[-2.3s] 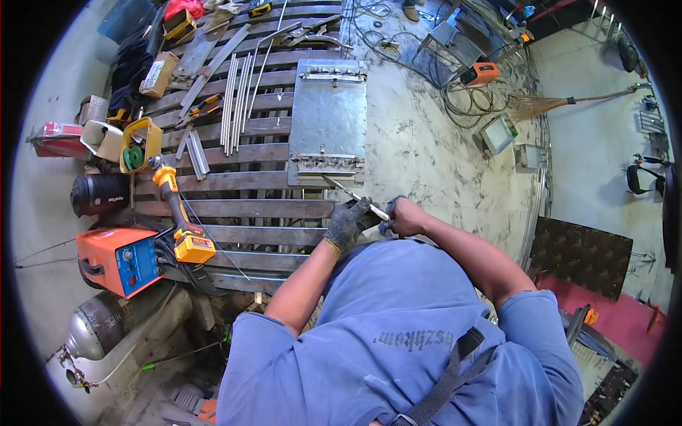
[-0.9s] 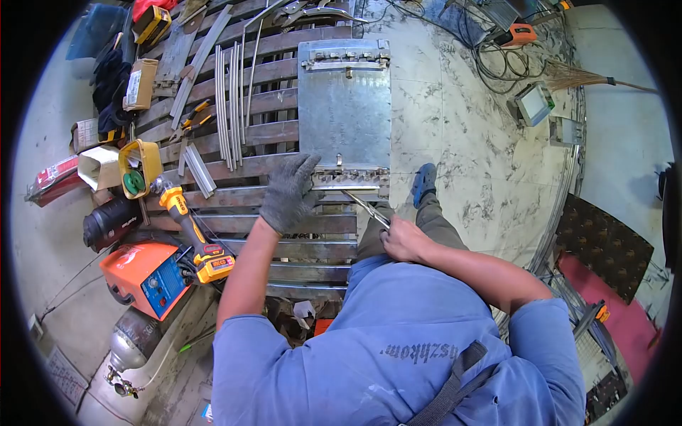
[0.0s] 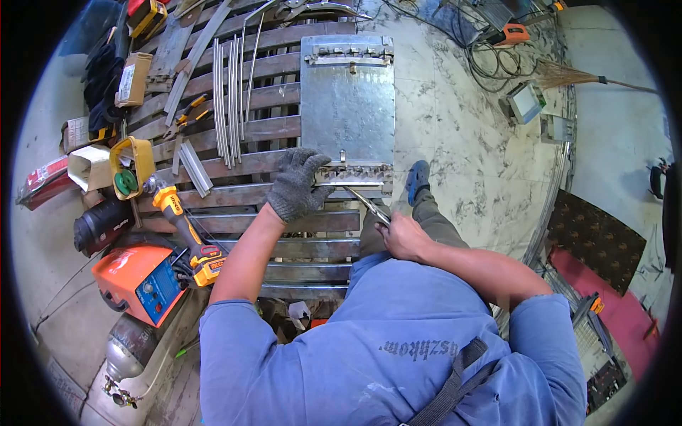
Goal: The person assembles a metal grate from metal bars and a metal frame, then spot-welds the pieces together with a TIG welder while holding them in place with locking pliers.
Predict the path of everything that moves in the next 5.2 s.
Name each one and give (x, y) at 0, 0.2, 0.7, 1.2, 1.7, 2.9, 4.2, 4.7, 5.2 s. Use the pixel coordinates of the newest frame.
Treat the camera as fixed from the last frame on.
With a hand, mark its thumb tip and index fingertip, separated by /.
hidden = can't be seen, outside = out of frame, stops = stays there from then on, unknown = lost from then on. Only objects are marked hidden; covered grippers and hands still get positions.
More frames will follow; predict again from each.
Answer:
steel locking pliers: (371, 207) (371, 206) (375, 209) (383, 218) stops
steel locking pliers: (328, 9) (328, 9) (328, 9) (328, 9) (328, 9) (328, 9) (328, 9) (328, 9) (307, 1)
left hand: (328, 188)/(327, 159) (328, 188)/(327, 159) (328, 192)/(302, 163) (362, 210)/(335, 191) (359, 212)/(336, 213) (316, 155)/(298, 161) (416, 146)/(397, 150) (417, 140)/(398, 142) (415, 126)/(393, 128)
right hand: (378, 227)/(395, 227) (383, 227)/(394, 229) (391, 227)/(403, 213) (515, 231)/(522, 231) (530, 106)/(527, 97) outside (346, 49)/(348, 43) (346, 48)/(354, 45) (333, 6)/outside

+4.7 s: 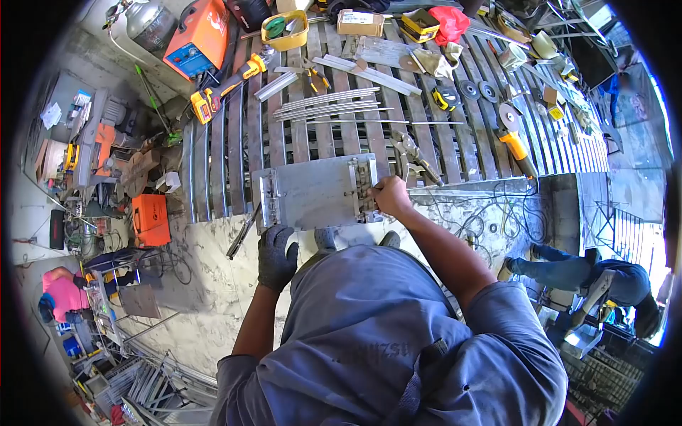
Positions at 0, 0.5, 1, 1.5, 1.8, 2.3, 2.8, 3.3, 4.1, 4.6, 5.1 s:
steel locking pliers: (419, 160) (413, 154) (432, 173) (414, 210) (409, 210) (403, 212) (403, 209) (404, 207) (417, 213) stops
left hand: (295, 245)/(290, 230) (304, 241)/(298, 225) (377, 192)/(373, 156) (378, 200)/(374, 161) (376, 200)/(376, 159) (374, 199)/(375, 159) (376, 197)/(374, 159) (400, 226)/(396, 228) (413, 209)/(415, 207) stops
right hand: (369, 189)/(375, 195) (400, 173)/(428, 150) (430, 170)/(428, 176) (420, 215)/(423, 219) (412, 211)/(410, 211) (407, 224)/(416, 218) (407, 223)/(418, 218) (408, 225)/(415, 194) (444, 221)/(444, 227) (445, 219)/(442, 221) (441, 226)/(444, 219)

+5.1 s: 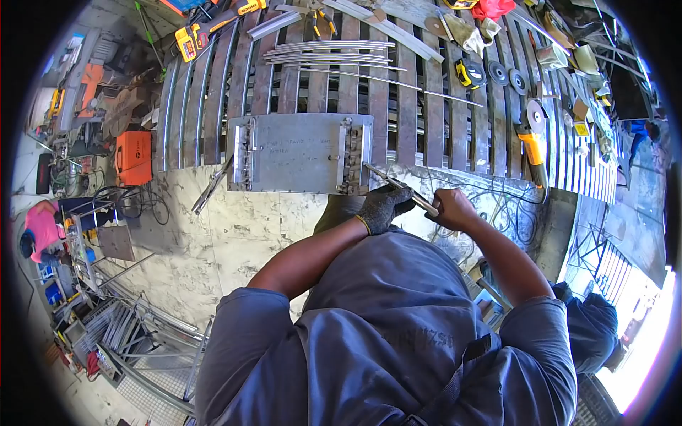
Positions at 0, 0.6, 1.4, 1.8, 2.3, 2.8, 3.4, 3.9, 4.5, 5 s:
steel locking pliers: (407, 192) (398, 189) (396, 184) (394, 186) (396, 185) (403, 184) (404, 190) stops
left hand: (405, 189)/(407, 188) (388, 178)/(386, 178) (365, 142)/(368, 123) (365, 142)/(367, 124) (365, 140)/(368, 123) outside (90, 271)/(80, 256) (214, 185)/(213, 169) (284, 120)/(291, 107) (353, 81)/(358, 78)
right hand: (433, 215)/(438, 207) (407, 204)/(417, 200) (416, 197)/(412, 193) (397, 202)/(410, 201) (394, 203)/(411, 200) (431, 203)/(440, 193) (440, 195)/(440, 183) (365, 242)/(373, 229) (405, 222)/(413, 214) (434, 155)/(435, 148)

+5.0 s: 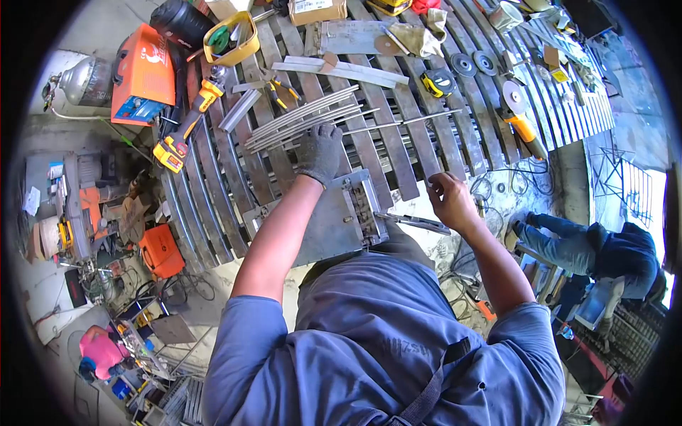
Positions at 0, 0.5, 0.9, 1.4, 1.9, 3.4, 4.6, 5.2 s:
thin steel rod: (343, 133) (337, 177) (326, 240) (327, 244) stops
left hand: (335, 142)/(339, 136) (323, 193)/(322, 185) (318, 256)/(319, 247) (320, 257)/(320, 248) (317, 256)/(317, 251) (327, 257)/(324, 249) (294, 283)/(283, 282) (285, 253)/(277, 252)
right hand: (433, 189)/(431, 181) (386, 247)/(391, 249) (358, 250)/(358, 258) (355, 237)/(350, 243) (354, 234)/(353, 242) (346, 235)/(346, 235) (355, 243)/(358, 240) (359, 231)/(368, 229)

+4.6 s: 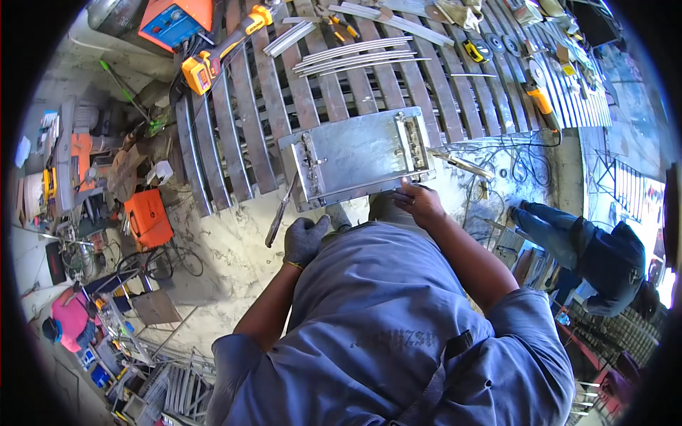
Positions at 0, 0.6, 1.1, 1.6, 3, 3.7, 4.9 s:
thin steel rod: (375, 63) (375, 63) (375, 63) (375, 65) (365, 174) stops
left hand: (330, 223)/(315, 225) (321, 190)/(308, 191) (329, 210)/(310, 202) (386, 69)/(388, 64) (362, 172)/(363, 166) stops
right hand: (403, 180)/(402, 180) (405, 170)/(411, 171) (415, 181)/(420, 185) (445, 201)/(453, 204) (424, 196)/(431, 202) (416, 157)/(414, 168) (404, 165)/(412, 166)

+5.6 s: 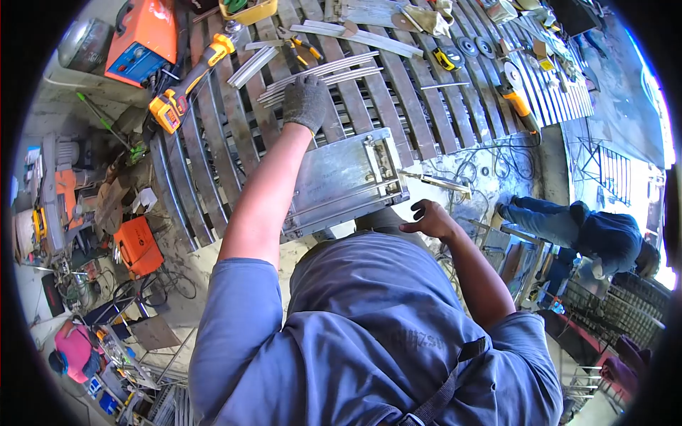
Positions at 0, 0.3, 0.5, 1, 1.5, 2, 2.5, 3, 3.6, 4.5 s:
thin steel rod: (325, 82) (324, 86) (323, 85) (316, 137) (331, 184) (332, 185) (332, 186) (331, 187) (330, 185) (326, 190)
left hand: (319, 93)/(317, 85) (333, 83)/(330, 79) (334, 82)/(329, 80) (339, 133)/(341, 126) (344, 189)/(344, 182) (344, 189)/(345, 182) (344, 188)/(346, 182) (347, 186)/(347, 181) (352, 183)/(348, 175) (345, 177)/(344, 167)
right hand: (400, 228)/(415, 209) (408, 230)/(421, 216) (410, 228)/(423, 215) (404, 220)/(418, 212) (392, 218)/(405, 208) (385, 215)/(399, 204) (385, 216)/(398, 204) (379, 217)/(390, 203) (375, 223)/(388, 209) (383, 225)/(396, 210)

